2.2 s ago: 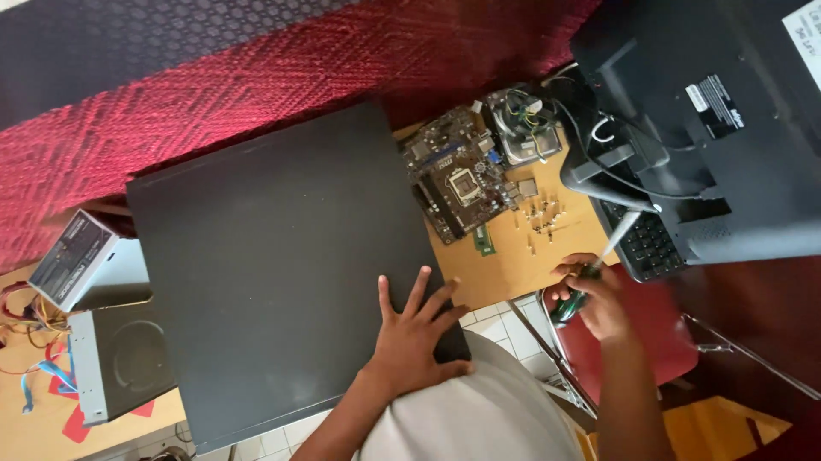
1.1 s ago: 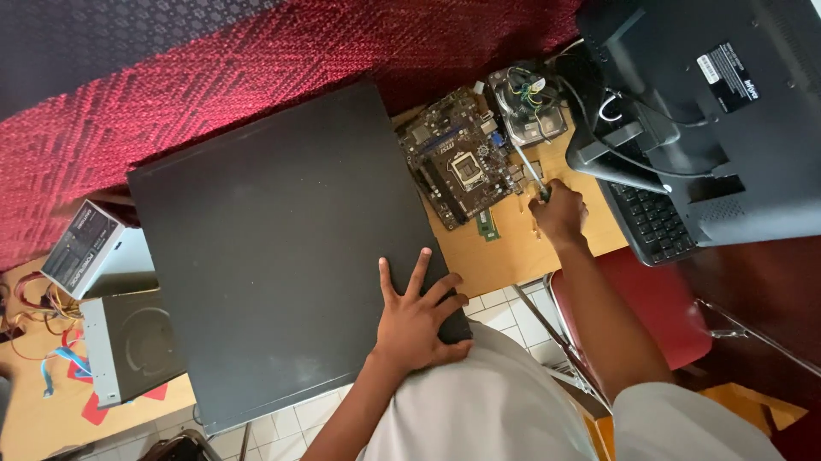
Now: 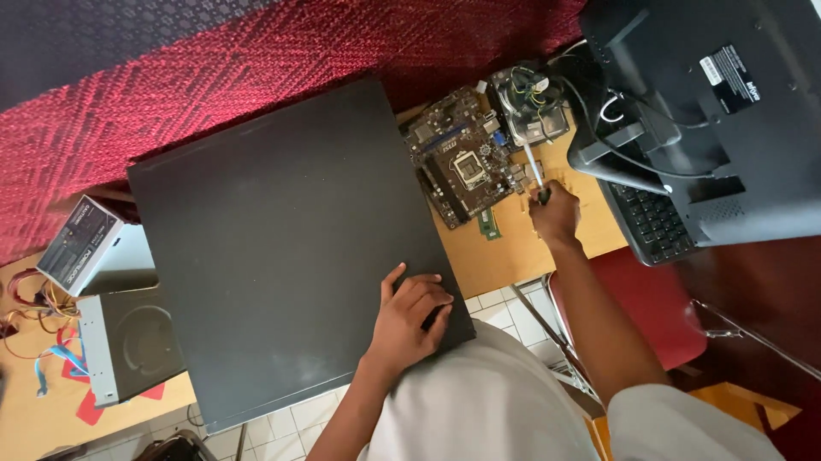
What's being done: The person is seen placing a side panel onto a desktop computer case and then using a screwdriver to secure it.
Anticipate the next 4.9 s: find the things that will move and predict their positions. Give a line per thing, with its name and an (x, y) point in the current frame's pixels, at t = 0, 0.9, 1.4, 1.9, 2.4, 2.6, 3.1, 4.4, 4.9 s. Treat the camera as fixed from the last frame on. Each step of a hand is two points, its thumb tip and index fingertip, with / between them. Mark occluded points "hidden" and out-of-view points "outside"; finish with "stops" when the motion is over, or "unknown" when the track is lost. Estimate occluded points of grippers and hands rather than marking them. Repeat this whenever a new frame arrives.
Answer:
green-handled screwdriver: (539, 182) (574, 253) (398, 329) (365, 374) (380, 379) (393, 377) (404, 382) (544, 303) (534, 299)
small metal screw: hidden hidden hidden (281, 354) (300, 355) (311, 355) (307, 372) (467, 296) (460, 297)
left hand: (449, 306)/(450, 304) (457, 318)/(455, 302) (337, 350)/(349, 338) (273, 356)/(290, 355) (291, 354)/(303, 353) (300, 354)/(314, 348) (300, 371)/(314, 367) (450, 352)/(453, 304) (454, 350)/(453, 304)
right hand: (532, 196)/(538, 196) (506, 277)/(539, 278) (378, 371)/(382, 354) (368, 400)/(354, 356) (390, 406)/(366, 361) (405, 399)/(382, 357) (412, 391)/(410, 376) (545, 305)/(531, 297) (537, 303)/(526, 292)

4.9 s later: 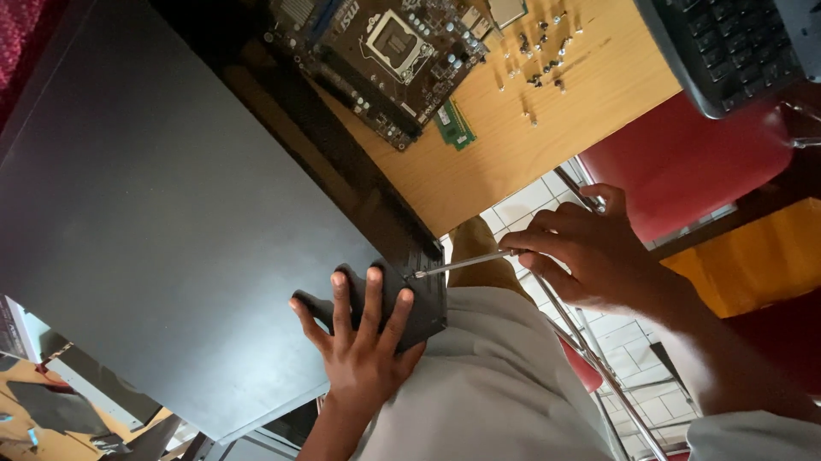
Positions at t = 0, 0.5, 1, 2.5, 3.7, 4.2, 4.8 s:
green-handled screwdriver: (520, 251) (522, 212) (536, 203) (528, 191) (531, 172) (527, 181) (530, 171)
small metal screw: (418, 274) (420, 266) hidden (435, 229) (439, 220) (434, 229) (440, 221)
right hand: (525, 255)/(507, 243) (541, 227)/(513, 213) (582, 207)/(543, 191) (604, 187)/(547, 161) (659, 95)/(624, 106) (659, 114)/(609, 110) (651, 121)/(603, 85)

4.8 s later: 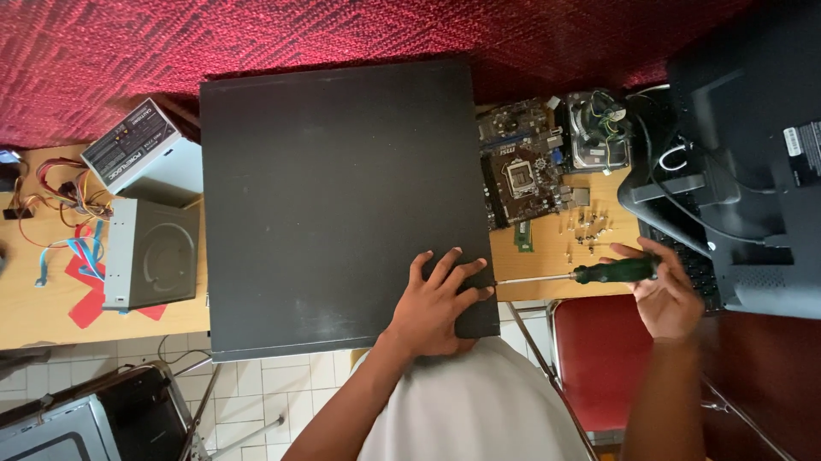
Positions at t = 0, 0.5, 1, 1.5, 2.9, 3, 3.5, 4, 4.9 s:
left hand: (473, 341)/(486, 291) (471, 343)/(487, 291) (472, 341)/(485, 292) (471, 342)/(486, 292) (476, 337)/(498, 316) stops
right hand: (662, 270)/(639, 244) (654, 258)/(625, 248) (669, 251)/(655, 273) (661, 251)/(634, 281) (664, 255)/(623, 260) (659, 248)/(619, 263) (656, 263)/(627, 252) (655, 270)/(625, 254) (676, 273)/(651, 250)

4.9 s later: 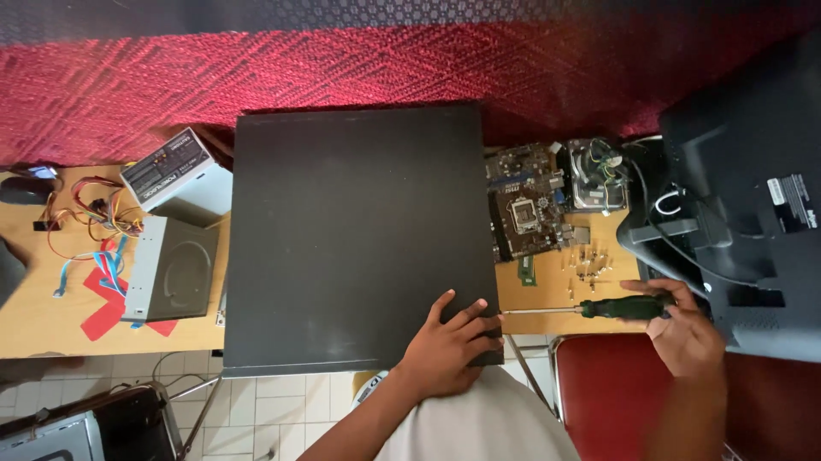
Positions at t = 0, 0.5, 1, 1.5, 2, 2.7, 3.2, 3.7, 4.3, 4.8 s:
left hand: (479, 366)/(499, 344) (483, 366)/(501, 345) (353, 415)/(353, 424) (500, 380)/(520, 330) (494, 368)/(512, 318) (495, 368)/(511, 320) (492, 371)/(511, 321) (493, 370)/(513, 320) (495, 372)/(504, 302) (492, 374)/(505, 306)
right hand: (674, 309)/(649, 286) (648, 282)/(627, 293) (650, 285)/(627, 301) (666, 296)/(634, 276) (659, 288)/(635, 286) (665, 289)/(631, 282) (679, 296)/(642, 271) (666, 282)/(631, 290) (649, 284)/(630, 286) (664, 300)/(639, 286)

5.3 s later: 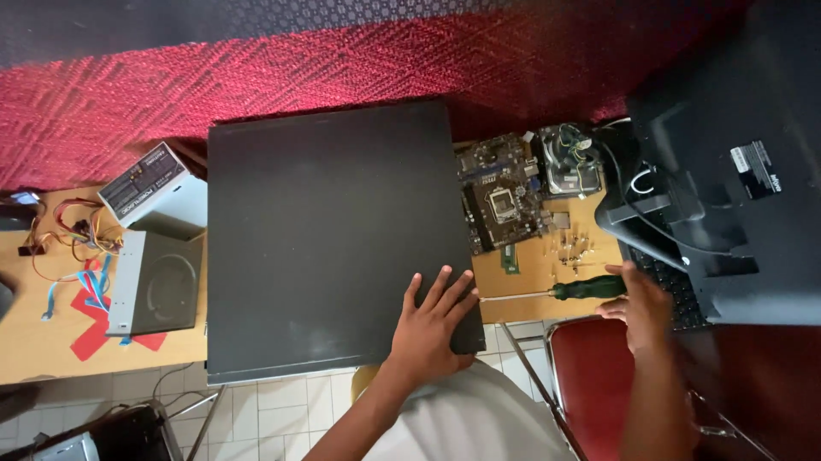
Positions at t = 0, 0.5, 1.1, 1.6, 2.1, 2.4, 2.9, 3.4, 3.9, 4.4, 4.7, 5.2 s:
green-handled screwdriver: (554, 292) (556, 288) (556, 286) (557, 288) (557, 288) (557, 290) (556, 289) (553, 293) (555, 293) (656, 265) (552, 281) (559, 273)
left hand: (473, 356)/(478, 289) (471, 358)/(477, 292) (471, 358)/(476, 292) (471, 358)/(476, 292) (470, 358)/(476, 291) (471, 359)/(476, 292) (471, 357)/(476, 292) (469, 356)/(475, 293) (466, 355)/(475, 293) (472, 361)/(482, 305) (476, 361)/(481, 300) (330, 337)/(321, 300)
right hand: (629, 266)/(609, 267) (642, 277)/(616, 265) (646, 278)/(619, 258) (642, 285)/(628, 264) (645, 283)/(624, 268) (646, 289)/(631, 268) (643, 285)/(626, 269) (630, 282)/(615, 269) (626, 277)/(615, 267) (676, 287)/(657, 280) (577, 320)/(557, 302) (513, 303)/(526, 293)

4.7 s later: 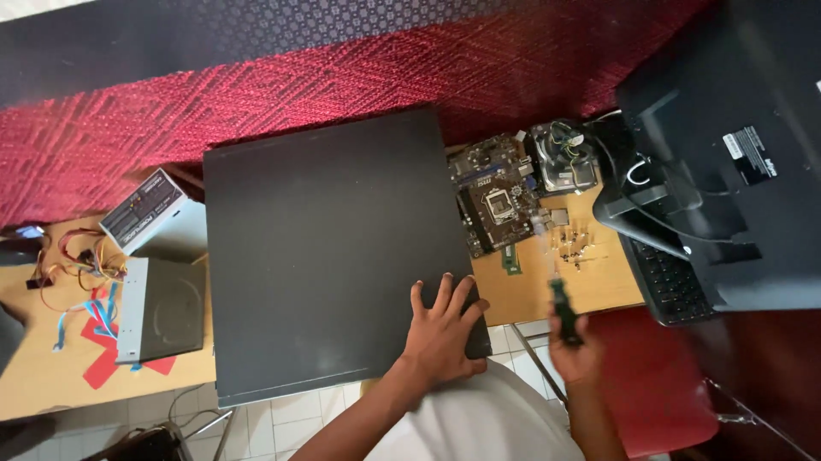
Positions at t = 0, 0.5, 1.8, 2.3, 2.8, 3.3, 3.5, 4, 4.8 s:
green-handled screwdriver: (555, 279) (561, 272) (536, 252) (517, 254) (529, 264) hidden hidden hidden hidden
black desktop computer case: (337, 255) (337, 255) (335, 249) (319, 253) (331, 253) (348, 249) stops
left hand: (484, 366)/(483, 306) (336, 353)/(325, 316) (266, 363)/(271, 344) (249, 375)/(257, 352) (256, 326)/(234, 310) (254, 325)/(232, 311) (254, 325)/(237, 317) (253, 324)/(246, 325) (251, 323)/(244, 320)
right hand: (584, 318)/(562, 300) (517, 305)/(529, 295) (500, 293)/(509, 279) (491, 294)/(500, 290) (491, 287)/(510, 292) (512, 295)/(506, 299) (501, 277)/(499, 278) (506, 288)/(503, 278) (511, 294)/(511, 279)

